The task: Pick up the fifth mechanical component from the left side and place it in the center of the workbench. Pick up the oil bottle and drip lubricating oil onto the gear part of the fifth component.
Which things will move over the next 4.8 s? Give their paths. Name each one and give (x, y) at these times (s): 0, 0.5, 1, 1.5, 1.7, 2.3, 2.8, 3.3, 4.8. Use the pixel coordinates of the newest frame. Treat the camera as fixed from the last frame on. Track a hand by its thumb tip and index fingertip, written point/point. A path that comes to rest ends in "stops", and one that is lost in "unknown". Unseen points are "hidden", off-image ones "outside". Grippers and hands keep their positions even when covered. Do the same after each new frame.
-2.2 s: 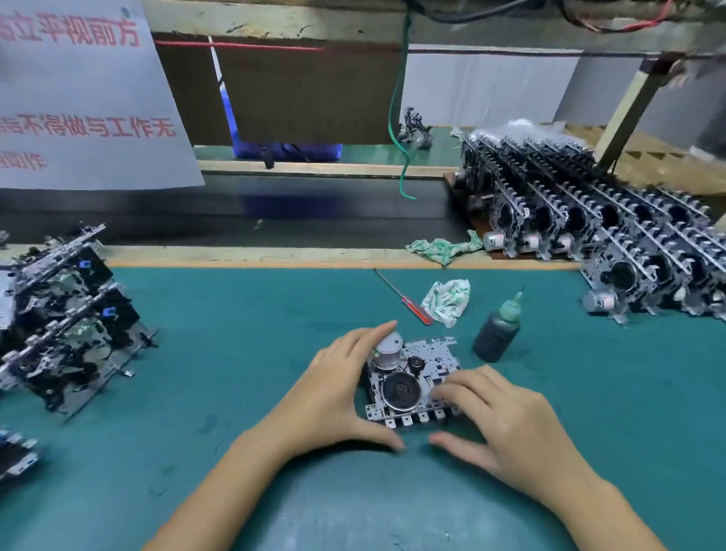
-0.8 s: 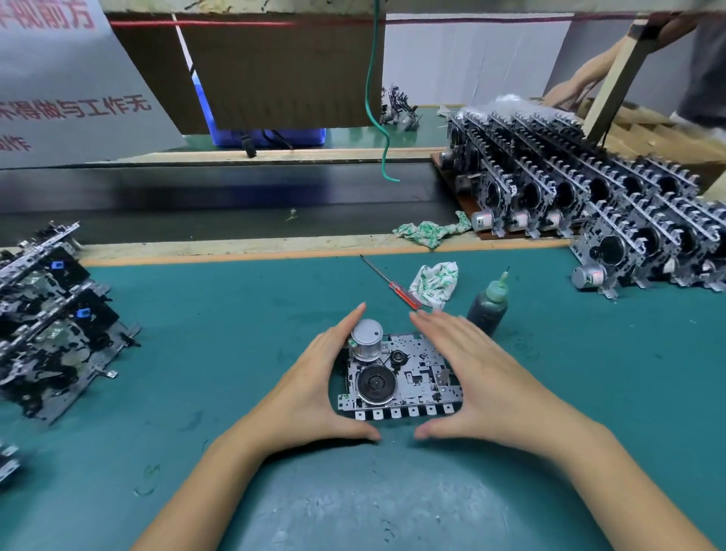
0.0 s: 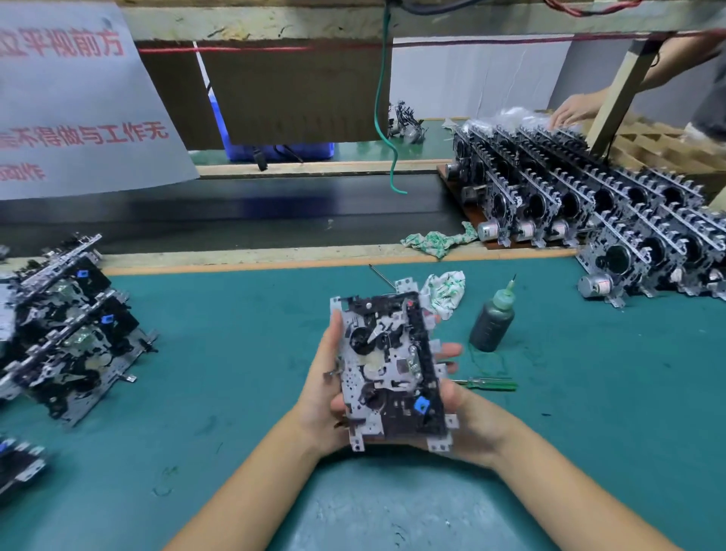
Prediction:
metal cassette mechanism with motor: (389, 369) (370, 361) (371, 364) (374, 365) (374, 365) (374, 367) (374, 368) (374, 365) (359, 356)
dark oil bottle with green nozzle: (493, 320) (493, 320) (469, 309) (493, 315) (486, 317) (480, 321) (480, 321) (485, 299) (467, 315)
left hand: (355, 308)/(427, 339) (339, 309)/(403, 316) (324, 311)/(402, 336) (344, 314)/(409, 343) (342, 316)/(408, 342) (345, 316)/(407, 341) (345, 316)/(407, 341) (336, 316)/(404, 341) (324, 315)/(391, 332)
right hand: (434, 410)/(366, 354) (467, 302)/(477, 333) (449, 323)/(459, 308) (502, 290)/(484, 307) (491, 293)/(476, 315) (476, 300)/(467, 324) (476, 301)/(464, 323) (483, 296)/(492, 295) (413, 401)/(421, 377)

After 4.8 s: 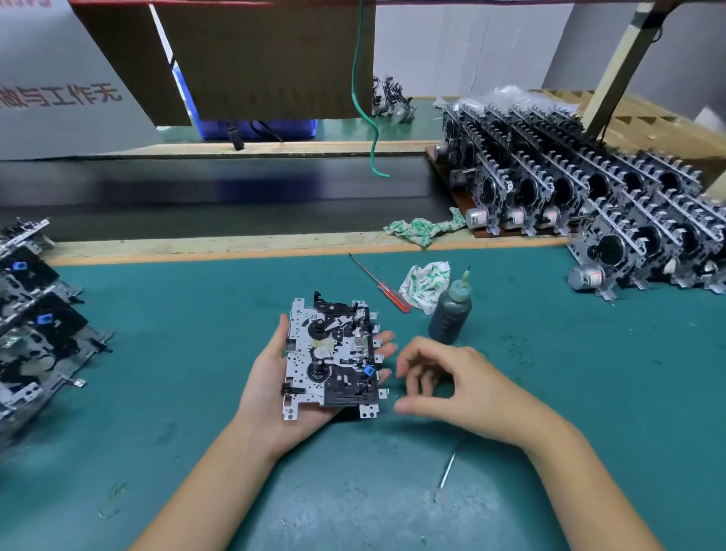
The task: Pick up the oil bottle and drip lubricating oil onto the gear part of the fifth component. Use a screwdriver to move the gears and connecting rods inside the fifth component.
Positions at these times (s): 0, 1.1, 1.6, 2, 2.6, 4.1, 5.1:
metal cassette mechanism with motor: (334, 357) (337, 359) (341, 359) (344, 360) (344, 365) (345, 365) (349, 369)
green-handled screwdriver: (457, 452) (450, 417) (437, 410) (434, 411) (426, 418) (436, 395) (432, 420)
left hand: (295, 311)/(369, 330) (293, 311)/(370, 333) (302, 309)/(372, 333) (307, 306)/(379, 335) (316, 308)/(378, 340) (305, 312)/(376, 343) (319, 313)/(380, 345)
right hand: (388, 408)/(399, 381) (430, 398)/(441, 403) (379, 356)/(396, 398) (375, 366)/(396, 408) (373, 372)/(400, 425) (401, 340)/(413, 396) (374, 367)/(420, 436)

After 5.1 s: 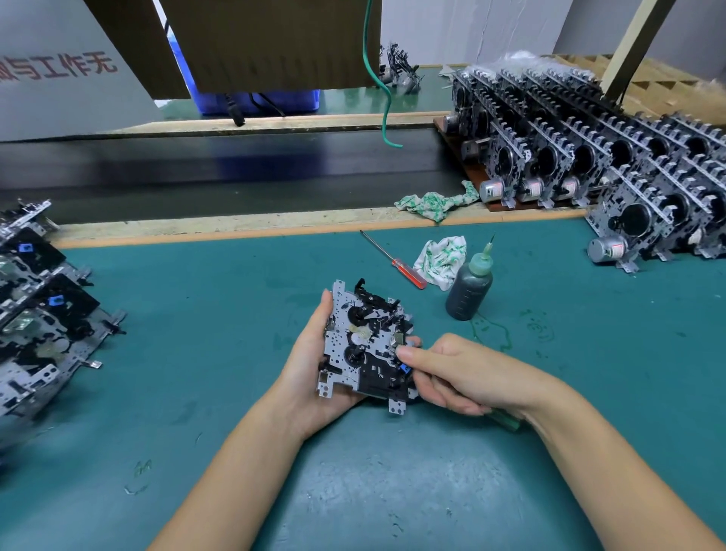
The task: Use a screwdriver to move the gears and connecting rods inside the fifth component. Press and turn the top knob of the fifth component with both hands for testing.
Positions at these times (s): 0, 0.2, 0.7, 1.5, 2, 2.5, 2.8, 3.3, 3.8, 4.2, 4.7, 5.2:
metal cassette mechanism with motor: (366, 347) (367, 348) (363, 333) (405, 387) (406, 370) (408, 374) (409, 377) (414, 381) (413, 378) (402, 390) (413, 384) (415, 383)
green-handled screwdriver: (471, 394) (472, 393) (488, 363) (517, 387) stops
left hand: (334, 291)/(398, 321) (335, 290)/(399, 322) (294, 280)/(391, 311) (333, 287)/(392, 348) (412, 426)/(343, 415) (382, 424)/(321, 431) (405, 438)/(331, 430) (412, 468)/(338, 444) (392, 414)/(325, 429) (356, 350)/(325, 415) (413, 351)/(422, 318) (416, 355)/(440, 345)
right hand: (394, 344)/(445, 412) (395, 342)/(448, 403) (433, 311)/(449, 350) (445, 430)/(479, 399) (441, 405)/(485, 401) (437, 431)/(489, 414) (440, 420)/(492, 421) (434, 431)/(492, 423) (465, 400)/(504, 422) (451, 353)/(484, 418) (423, 396)/(432, 357) (422, 389)/(425, 353)

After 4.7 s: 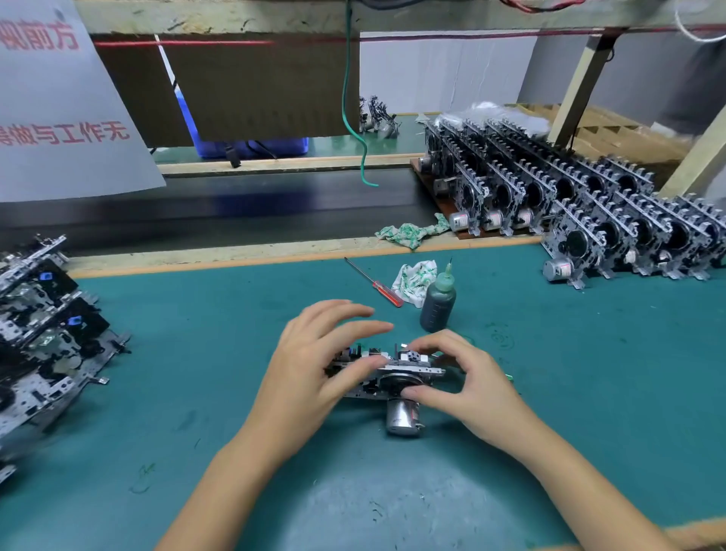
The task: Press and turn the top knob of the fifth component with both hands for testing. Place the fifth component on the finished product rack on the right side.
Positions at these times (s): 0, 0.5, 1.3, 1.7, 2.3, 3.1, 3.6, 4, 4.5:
metal cassette mechanism with motor: (386, 382) (388, 382) (389, 382) (388, 382) (391, 378) (382, 377) (569, 289) (541, 252) (538, 228)
left hand: (383, 349)/(392, 324) (388, 356)/(407, 347) (394, 350)/(408, 314) (394, 353)/(410, 319) (395, 349)/(410, 319) (378, 357)/(367, 352) (565, 236)/(563, 232) (544, 204)/(539, 202) (509, 208)/(510, 206)
right hand: (396, 395)/(402, 359) (396, 389)/(397, 356) (414, 404)/(423, 381) (397, 388)/(394, 358) (417, 392)/(445, 389) (382, 358)/(417, 354) (564, 243)/(633, 268) (546, 215)/(564, 231) (511, 195)/(520, 204)

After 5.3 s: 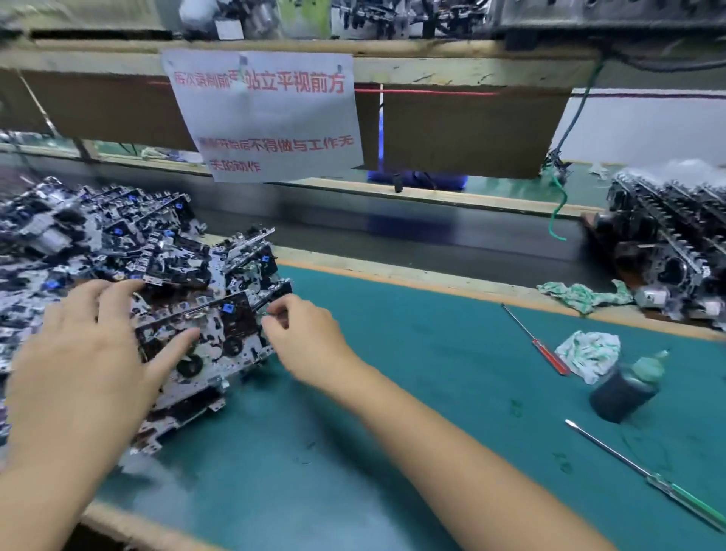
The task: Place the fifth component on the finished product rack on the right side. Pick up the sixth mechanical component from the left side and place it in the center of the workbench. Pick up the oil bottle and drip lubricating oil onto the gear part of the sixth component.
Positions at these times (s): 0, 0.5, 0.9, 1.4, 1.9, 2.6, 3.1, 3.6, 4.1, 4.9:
metal cassette mechanism with motor: (210, 341) (229, 336) (539, 379) (570, 477) (573, 475) (568, 475) (577, 461) (576, 461) (570, 440) (557, 413)
dark oil bottle with green nozzle: (626, 389) (626, 389) (626, 389) (626, 389) (626, 389) (626, 389) (629, 384) (666, 369) outside (666, 402)
left hand: (192, 329)/(135, 292) (188, 359)/(189, 300) (502, 380)/(507, 365) (522, 529)/(542, 388) (543, 521)/(562, 388) outside/(543, 383) (547, 525)/(563, 368) (551, 520)/(548, 364) (554, 385)/(559, 365) unknown
right hand: (266, 315)/(266, 311) (312, 321)/(304, 311) (597, 350)/(559, 349) (620, 494)/(613, 458) (621, 483)/(614, 481) (637, 465)/(631, 463) (592, 392)/(632, 371) (658, 364)/(654, 356) outside/(712, 364) (651, 375)/(631, 388)

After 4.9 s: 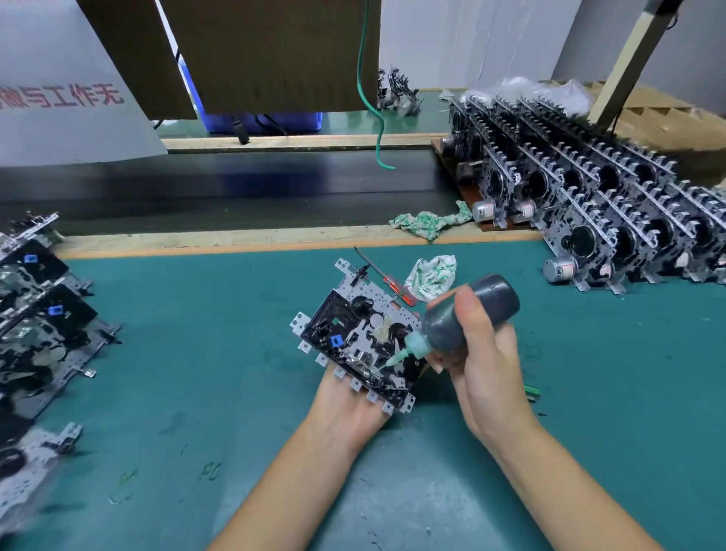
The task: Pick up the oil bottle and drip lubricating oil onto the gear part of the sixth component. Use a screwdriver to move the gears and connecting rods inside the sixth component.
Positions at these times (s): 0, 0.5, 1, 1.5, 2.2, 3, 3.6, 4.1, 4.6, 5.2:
metal cassette mechanism with motor: (382, 354) (363, 340) (353, 337) (354, 340) (390, 367) (379, 374) (353, 358) (358, 362) (360, 367) (365, 367)
dark oil bottle with green nozzle: (463, 317) (460, 320) (492, 310) (462, 331) (481, 304) stops
green-handled screwdriver: (505, 385) (505, 385) (505, 385) (505, 385) (505, 385) (505, 385) (505, 385) (447, 395) (447, 421) (454, 422)
right hand: (451, 293)/(436, 311) (447, 296)/(428, 313) (474, 290)/(461, 294) (444, 319)/(430, 314) (457, 310)/(481, 278) (402, 417)/(377, 321) (420, 338)/(429, 348) (413, 360)/(424, 371) (394, 379)/(417, 422) (392, 370)/(440, 425)

